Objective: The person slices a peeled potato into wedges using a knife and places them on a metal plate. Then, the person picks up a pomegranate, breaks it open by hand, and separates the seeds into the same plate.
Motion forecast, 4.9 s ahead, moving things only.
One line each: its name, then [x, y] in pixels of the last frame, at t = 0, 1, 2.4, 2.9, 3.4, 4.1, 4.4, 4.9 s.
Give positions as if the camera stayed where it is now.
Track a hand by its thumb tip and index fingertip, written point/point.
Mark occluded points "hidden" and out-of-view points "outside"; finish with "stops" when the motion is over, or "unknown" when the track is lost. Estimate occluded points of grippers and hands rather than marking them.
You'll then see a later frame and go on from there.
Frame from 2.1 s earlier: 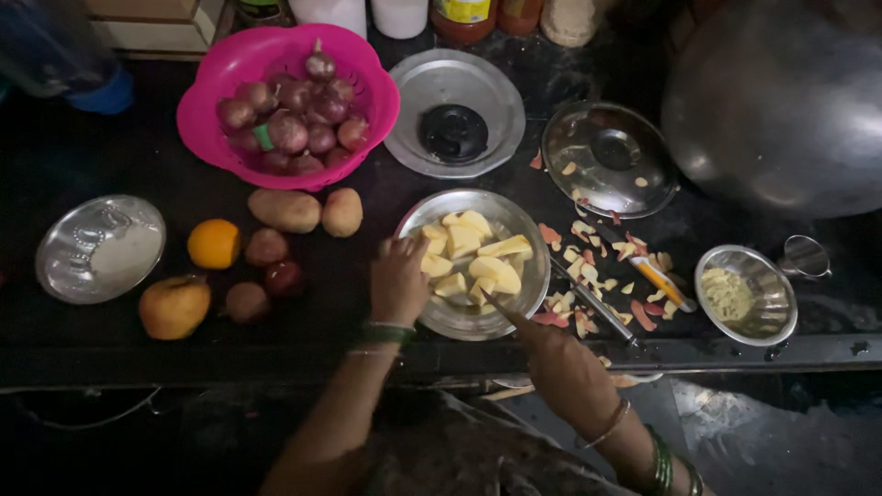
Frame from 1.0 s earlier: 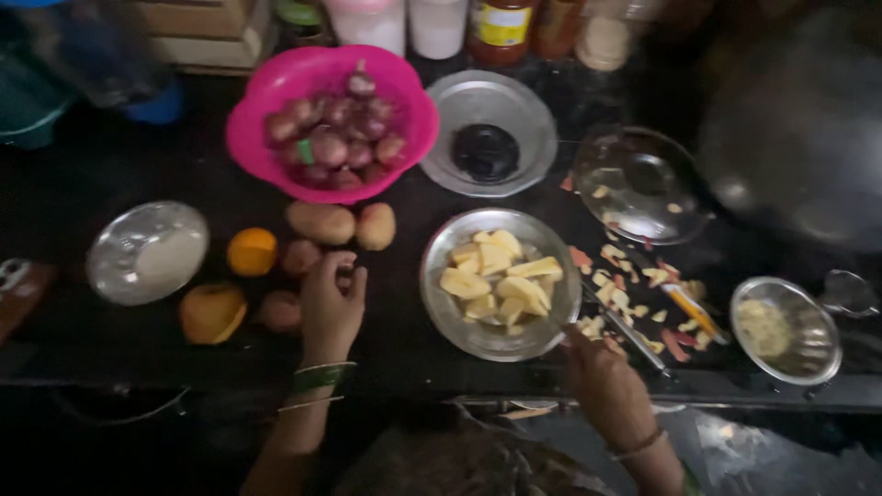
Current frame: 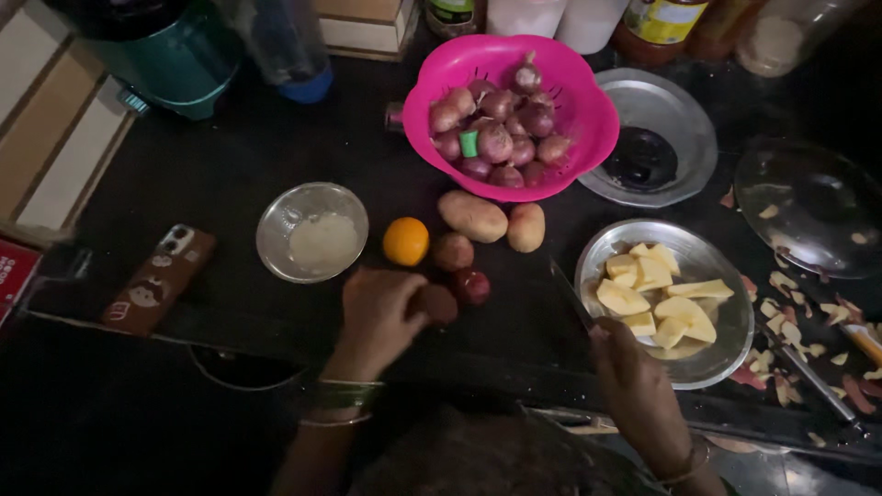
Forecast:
pink-handled knife: [576, 303] [577, 310] [554, 309] hidden hidden [577, 384] [606, 332] [617, 306]
pomegranate: [433, 303] [538, 325] [541, 320] [540, 326] [542, 322] [546, 338] [531, 340] [547, 356]
pomegranate end slice: hidden hidden hidden hidden hidden [600, 354] [600, 354] [602, 334]
left hand: [424, 315]/[419, 276] [546, 355]/[543, 301] [553, 343]/[539, 303] [552, 342]/[539, 300] [554, 346]/[544, 305] [561, 350]/[545, 310] [535, 365]/[524, 303] [561, 383]/[550, 322]
right hand: [595, 340]/[598, 323] [574, 345]/[573, 345] [578, 380]/[574, 349] [566, 378]/[571, 356] [571, 392]/[578, 385] [593, 427]/[590, 415] [581, 353]/[582, 375] [603, 314]/[587, 333]

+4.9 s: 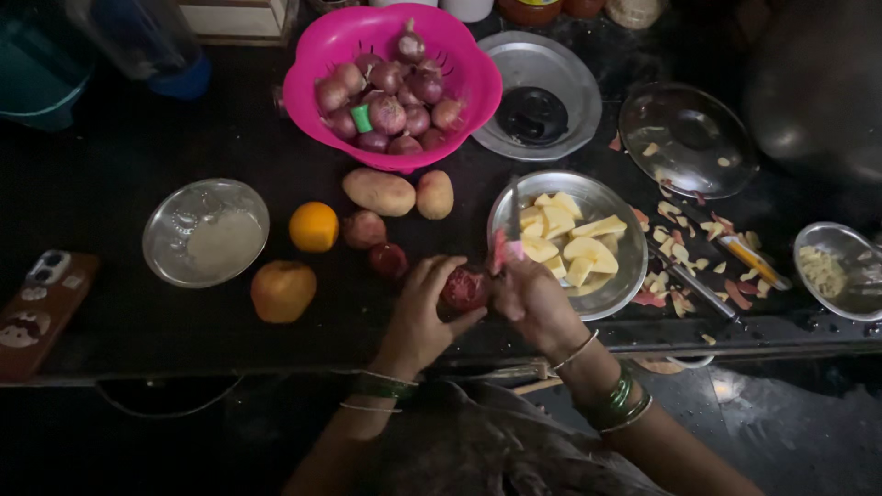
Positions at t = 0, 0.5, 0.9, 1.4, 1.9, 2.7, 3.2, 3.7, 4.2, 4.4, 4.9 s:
pink-handled knife: [514, 227] [472, 218] [468, 272] [468, 267] hidden hidden [464, 290] [464, 290] [464, 276] [465, 271] [465, 258]
pomegranate: [462, 289] [441, 281] [443, 274] [444, 266] [443, 267] [421, 249] [404, 249] [442, 249] [437, 254] [427, 271] [439, 259]
pomegranate end slice: [498, 252] [467, 245] stops
peeled potato wedges: [568, 240] [568, 240] [568, 240] [568, 240] [568, 240] [568, 240] [549, 235] [562, 224] [560, 215] stops
left hand: [482, 314]/[461, 258] [451, 304]/[449, 258] [454, 295]/[449, 253] [455, 287]/[451, 250] [453, 289]/[453, 255] [426, 254]/[413, 227] [390, 238]/[404, 228] [452, 258]/[437, 225] [447, 278]/[424, 234] [446, 288]/[426, 250] [449, 267]/[430, 237]
right hand: [513, 244]/[501, 265] [483, 240]/[488, 235] [483, 304]/[489, 309] [480, 293]/[478, 295] [480, 312]/[478, 302] [498, 333]/[505, 334] [549, 299]/[546, 286] [539, 261]/[538, 238] [460, 313]/[454, 295] [492, 303]/[486, 284] [480, 297]/[481, 282]

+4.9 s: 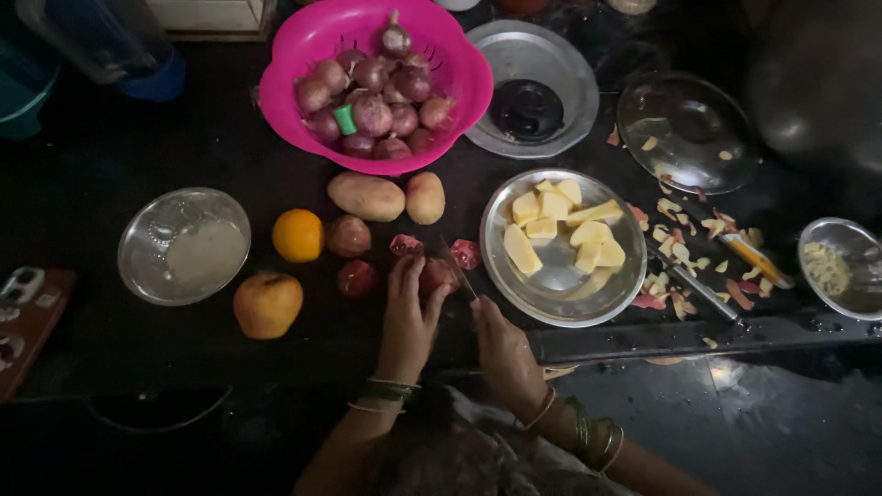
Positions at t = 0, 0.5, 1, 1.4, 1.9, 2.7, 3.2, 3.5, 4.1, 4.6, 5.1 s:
pink-handled knife: [462, 277] [448, 266] [453, 288] [457, 307] [481, 317] stops
pomegranate: [434, 277] [438, 279] [438, 276] [433, 278] [512, 243] [596, 255] [592, 264] [586, 259] [577, 259] [580, 263] [588, 255]
left hand: [444, 285]/[424, 254] [441, 282]/[426, 266] [439, 280]/[429, 265] [431, 275]/[423, 268] [500, 258]/[499, 217] [579, 254]/[576, 222] [547, 261]/[559, 238] [552, 250]/[558, 238] [584, 271]/[574, 244] [580, 273]/[547, 264] [564, 258]/[568, 240]
right hand: [478, 316]/[479, 298] [459, 303]/[462, 293] [459, 308]/[463, 270] [479, 343]/[475, 327] [529, 304]/[531, 278] [638, 253]/[600, 254] [637, 261]/[607, 250] [622, 267]/[607, 242] [588, 272]/[580, 246] [583, 279]/[596, 259] [593, 272]/[600, 240]

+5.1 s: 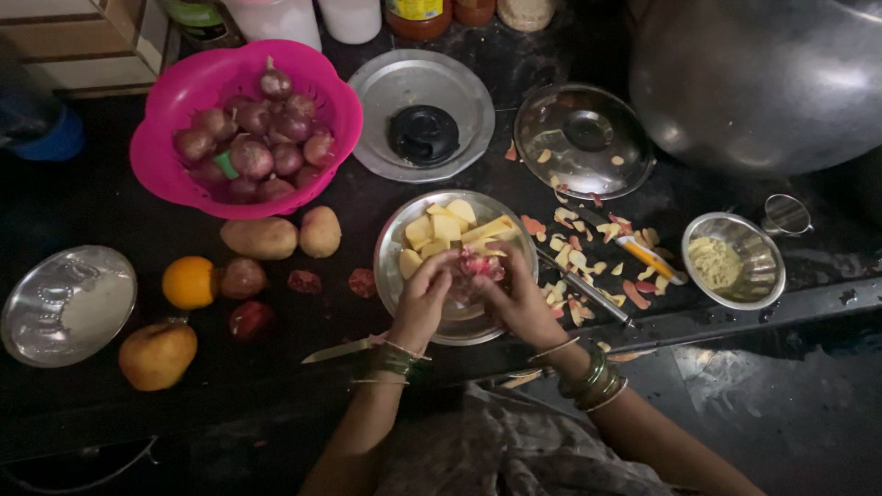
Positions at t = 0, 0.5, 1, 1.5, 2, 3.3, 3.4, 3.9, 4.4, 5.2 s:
pomegranate: [474, 267] [481, 273] [478, 271] [490, 267] [494, 261] [503, 266] [503, 265] [504, 264] [501, 260] [493, 265]
left hand: [450, 273]/[458, 254] [464, 275]/[465, 262] [453, 276]/[461, 257] [458, 258]/[470, 254] [479, 262]/[482, 244] [484, 269]/[485, 256] [486, 270]/[487, 254] [496, 265]/[487, 254] [479, 270]/[482, 259] [466, 252]/[479, 249]
right hand: [478, 283]/[485, 251] [478, 297]/[482, 259] [481, 288]/[485, 255] [492, 284]/[496, 252] [497, 277]/[501, 246] [513, 265]/[500, 241] [514, 263]/[498, 243] [512, 266]/[501, 239] [504, 270]/[502, 236] [491, 279]/[489, 246]

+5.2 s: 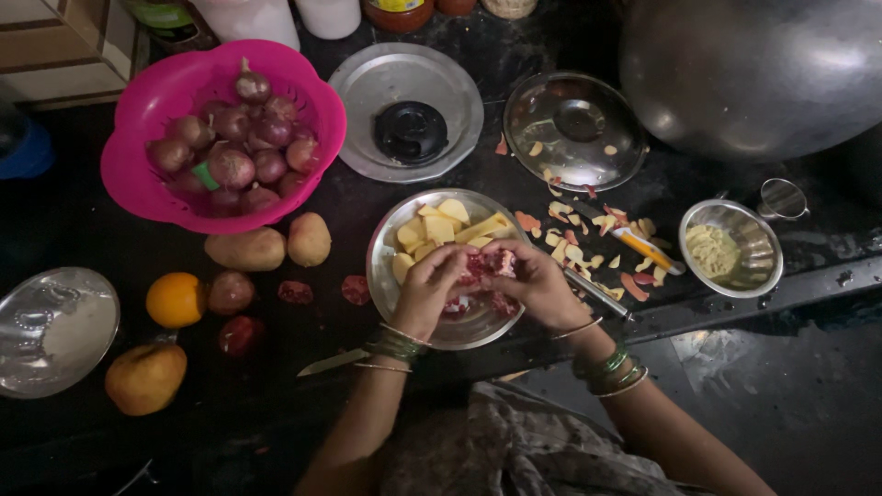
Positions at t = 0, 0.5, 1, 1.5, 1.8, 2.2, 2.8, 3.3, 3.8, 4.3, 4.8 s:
pomegranate: [489, 269] [495, 271] [499, 274] [491, 270] [475, 262] [432, 296] [387, 279] [383, 300] [348, 302] [367, 310] [372, 310]
left hand: [461, 257]/[474, 252] [470, 258]/[473, 254] [471, 268]/[475, 260] [445, 261]/[445, 241] [415, 264]/[417, 242] [384, 267]/[391, 247] [345, 268]/[313, 201] unknown
right hand: [488, 283]/[484, 249] [497, 283]/[493, 250] [498, 291]/[490, 260] [491, 285]/[488, 257] [469, 272]/[472, 244] [437, 267]/[434, 266] [404, 252]/[395, 244] [403, 277]/[396, 273] [372, 278]/[365, 271] [388, 287]/[384, 278] [395, 286]/[389, 278]

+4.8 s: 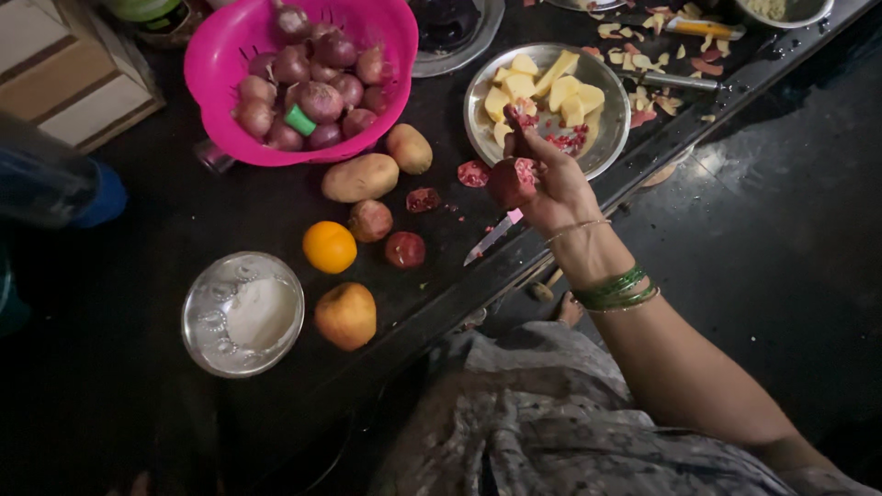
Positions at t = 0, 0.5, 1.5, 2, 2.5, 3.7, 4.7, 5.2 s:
pomegranate: [514, 168] [516, 173] [500, 174] [491, 180] [489, 186] [549, 128] [575, 63] [567, 83]
smartphone in brown case: hidden [183, 434] [185, 445] [196, 441] [194, 444] [212, 369] hidden hidden
left hand: [155, 460]/[122, 459] [158, 462]/[124, 460] outside/[189, 483] [194, 486]/[177, 463] [192, 474]/[173, 464] [291, 235]/[287, 226] [554, 72]/[553, 68] [550, 83]/[548, 77]
right hand: [532, 131]/[518, 131] [529, 138]/[514, 141] [514, 137]/[500, 138] [499, 139]/[485, 143] [497, 145]/[483, 149] [553, 85]/[542, 78] [586, 80]/[586, 32] [600, 78]/[595, 57]

